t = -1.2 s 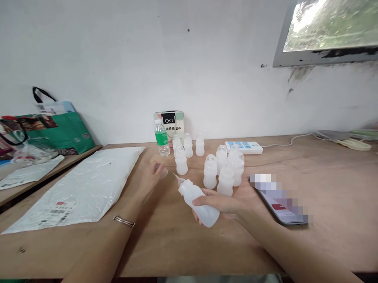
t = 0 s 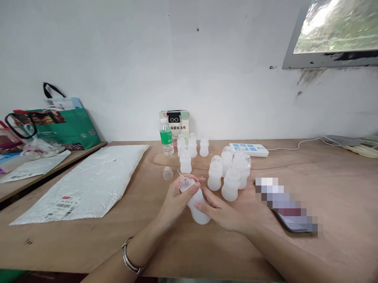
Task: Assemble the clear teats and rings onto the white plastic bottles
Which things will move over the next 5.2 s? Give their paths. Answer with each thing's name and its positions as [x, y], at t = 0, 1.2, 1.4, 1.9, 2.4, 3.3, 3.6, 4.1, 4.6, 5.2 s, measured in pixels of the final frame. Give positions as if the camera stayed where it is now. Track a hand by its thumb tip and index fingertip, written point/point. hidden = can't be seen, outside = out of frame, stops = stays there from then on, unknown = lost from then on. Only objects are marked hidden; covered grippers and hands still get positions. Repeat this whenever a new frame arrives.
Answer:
white plastic bottle: [198, 204] [198, 195] [195, 192] [189, 180] stops
white plastic bottle: [185, 164] [185, 164] [185, 164] [185, 164] [185, 164] [185, 164] [185, 164] [185, 164] [185, 164] [195, 171]
clear dome cap: [185, 153] [185, 153] [185, 153] [185, 153] [185, 153] [185, 153] [185, 153] [185, 153] [185, 153] [164, 152]
translucent screw ring: [188, 186] [186, 183] [169, 179] [179, 176] [208, 192] [207, 200] [207, 199] [162, 192] [164, 189] [164, 189]
clear pointed teat: [185, 182] [181, 180] [164, 178] [176, 175] [201, 191] [203, 199] [210, 202] [197, 209] [191, 207] [190, 208]
left hand: [201, 183]/[198, 183] [194, 182]/[186, 177] [178, 172]/[169, 173] [187, 178]/[182, 168] [204, 198]/[206, 188] [202, 196]/[204, 199] [210, 207]/[206, 198] [167, 192]/[167, 181] [178, 165]/[176, 153] [178, 159]/[166, 144]
right hand: [192, 205]/[190, 191] [192, 204]/[194, 189] [189, 199]/[196, 186] [184, 192]/[194, 173] [210, 194]/[202, 183] [210, 202]/[203, 192] [212, 195]/[203, 195] [195, 206]/[198, 203] [188, 213]/[191, 200] [215, 181]/[202, 188]

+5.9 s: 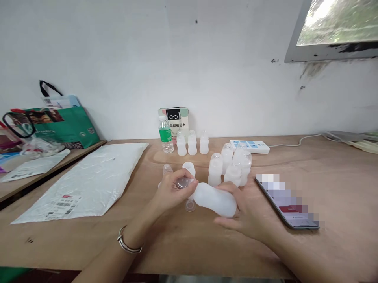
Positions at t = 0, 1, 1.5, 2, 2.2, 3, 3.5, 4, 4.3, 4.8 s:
white plastic bottle: [215, 200] [211, 204] [229, 206] [220, 206] [218, 216] [212, 217] [211, 206] [209, 192] [205, 190] [197, 213]
clear dome cap: [185, 185] [179, 187] [163, 185] [164, 204] stops
translucent screw ring: [194, 191] [190, 194] [204, 196] [204, 191] [202, 189] [206, 190] [203, 187] [178, 172] [183, 173] [194, 178]
clear pointed teat: hidden hidden [198, 193] [198, 185] [197, 184] [204, 183] [200, 182] [172, 171] [179, 172] [187, 177]
left hand: [197, 184]/[194, 187] [194, 186]/[192, 187] [177, 174]/[173, 180] [185, 192]/[187, 178] [201, 192]/[214, 185] [210, 193]/[209, 192] [206, 190]/[204, 186] [179, 171]/[176, 168] [185, 177]/[187, 166] [190, 185]/[190, 170]
right hand: [220, 212]/[213, 189] [213, 208]/[210, 203] [232, 216]/[230, 205] [224, 220]/[224, 205] [227, 224]/[210, 222] [212, 216]/[200, 203] [202, 220]/[201, 190] [204, 197]/[207, 183] [198, 203]/[206, 182] [204, 220]/[193, 211]

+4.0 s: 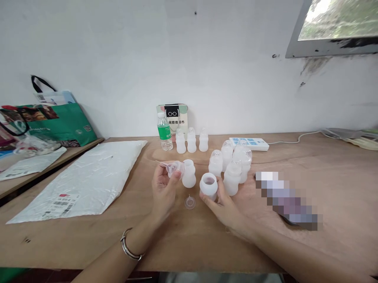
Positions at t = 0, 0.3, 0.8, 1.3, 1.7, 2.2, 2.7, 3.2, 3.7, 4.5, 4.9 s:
white plastic bottle: [209, 189] [204, 187] [196, 210] [237, 204] [248, 184] stops
translucent screw ring: [178, 169] [182, 170] [194, 175] [188, 173] [195, 181] [207, 186] [202, 190] [203, 187] [187, 191] [151, 200] [152, 201]
clear pointed teat: [171, 168] [178, 169] [187, 174] [181, 170] [187, 180] [203, 185] [199, 190] [200, 187] [204, 203] [206, 209] [206, 209]
left hand: [179, 168]/[175, 165] [185, 174]/[186, 164] [189, 183]/[189, 168] [184, 181]/[184, 166] [195, 188]/[191, 176] [201, 188]/[205, 182] [198, 189]/[203, 192] [200, 188]/[203, 192] [190, 204]/[191, 182] [153, 190]/[151, 179] [196, 176]/[196, 160]
right hand: [204, 194]/[207, 180] [197, 200]/[205, 179] [204, 217]/[192, 208] [234, 211]/[241, 192] [245, 193]/[265, 174] [209, 187]/[201, 175] [206, 192]/[198, 186] [207, 189]/[200, 179] [204, 194]/[205, 200] [213, 199]/[204, 198] [213, 205]/[208, 194]

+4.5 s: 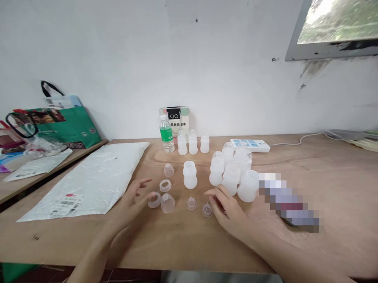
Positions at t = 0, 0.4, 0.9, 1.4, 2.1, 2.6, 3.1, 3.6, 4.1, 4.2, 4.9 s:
white plastic bottle: [190, 175] [192, 175] [188, 162] [157, 154] [169, 155] stops
white plastic bottle: [248, 186] [248, 186] [249, 185] [248, 149] [178, 154] stops
white plastic bottle: [217, 171] [217, 171] [217, 171] [217, 171] [217, 171] [215, 171] [227, 187] [236, 238] [233, 208] [231, 206] [235, 205]
clear dome cap: [218, 157] [218, 157] [218, 157] [218, 157] [218, 157] [218, 157] [192, 168] [192, 201] [184, 176] [184, 175] [185, 171]
translucent screw ring: hidden hidden hidden hidden hidden hidden [204, 173] [206, 216] [216, 190] [213, 189] [217, 189]
clear pointed teat: hidden hidden hidden hidden hidden hidden hidden [198, 210] [210, 183] [207, 183] [211, 183]
left hand: [155, 191]/[153, 179] [197, 176]/[198, 162] [192, 162]/[189, 149] [161, 154]/[155, 145] [171, 159]/[167, 145] [220, 166]/[217, 151] [205, 184]/[201, 164] [188, 188]/[197, 191] [189, 180]/[190, 168] [187, 167]/[188, 158] [185, 174]/[187, 166]
right hand: [213, 199]/[205, 198] [214, 205]/[209, 194] [246, 185]/[260, 167] [222, 146]/[227, 127] [173, 149]/[175, 145] [219, 120]/[218, 119] [224, 190]/[214, 177] [234, 259]/[215, 237] [223, 211]/[215, 196] [221, 208]/[212, 193] [231, 208]/[214, 197]

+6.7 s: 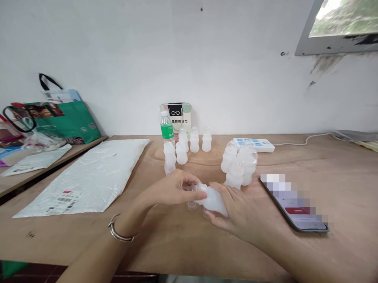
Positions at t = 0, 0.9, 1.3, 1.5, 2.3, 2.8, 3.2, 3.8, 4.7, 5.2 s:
white plastic bottle: [214, 200] [201, 178] [204, 169] stops
white plastic bottle: [234, 177] [234, 177] [234, 177] [234, 177] [234, 177] [234, 177] [234, 177] [234, 177] [238, 179] [221, 179]
clear dome cap: [237, 166] [237, 166] [237, 166] [237, 166] [237, 166] [237, 166] [237, 166] [237, 166] [240, 165] [190, 163]
translucent screw ring: [199, 193] [187, 163] [190, 162] [192, 161] [207, 183] [204, 186] [200, 188] [152, 180] [153, 187] [153, 187]
clear pointed teat: [194, 189] [182, 160] [185, 161] [186, 160] [203, 181] [201, 184] [206, 190] [207, 195] [209, 202] [209, 202]
left hand: [207, 197]/[207, 195] [195, 161]/[187, 160] [194, 165]/[191, 156] [196, 168]/[190, 158] [202, 180]/[204, 181] [200, 183]/[205, 190] [204, 185]/[204, 185] [155, 184]/[158, 175] [244, 180]/[241, 164] [202, 171]/[195, 156]
right hand: [213, 211]/[208, 194] [197, 184]/[203, 171] [197, 175]/[210, 158] [206, 179]/[210, 160] [208, 184]/[202, 173] [207, 184]/[199, 176] [206, 184]/[201, 180] [205, 195]/[205, 194] [209, 199]/[208, 196] [225, 182]/[232, 171]

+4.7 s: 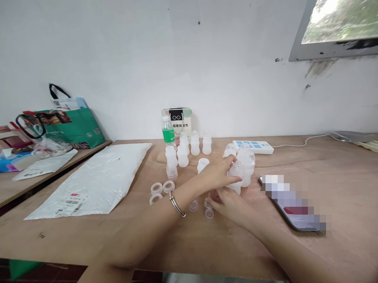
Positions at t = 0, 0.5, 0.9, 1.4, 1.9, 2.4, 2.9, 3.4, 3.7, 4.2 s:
white plastic bottle: [235, 180] [218, 179] [208, 182] [221, 177] [220, 199] [217, 181] [215, 182] [215, 180] [224, 179] [223, 180]
clear dome cap: [237, 167] [189, 165] [185, 169] [170, 161] [171, 165] stops
clear teat with screw ring: hidden [199, 170] [193, 173] [210, 166] [206, 176] [206, 169] [199, 172] [192, 170] [189, 167] [198, 169]
left hand: [241, 180]/[238, 166] [200, 172]/[194, 159] [183, 158]/[178, 163] [175, 161]/[169, 156] [207, 176]/[220, 170] [215, 184]/[208, 157] [210, 174]/[200, 169] [202, 176]/[203, 163] [198, 172]/[190, 161] [203, 179]/[200, 163]
right hand: [209, 200]/[208, 197] [223, 183]/[229, 172] [209, 192]/[212, 182] [213, 185]/[217, 177] [206, 200]/[207, 195] [210, 189]/[215, 182] [215, 189]/[213, 180] [215, 186]/[214, 173] [221, 184]/[227, 178] [231, 185]/[230, 176]

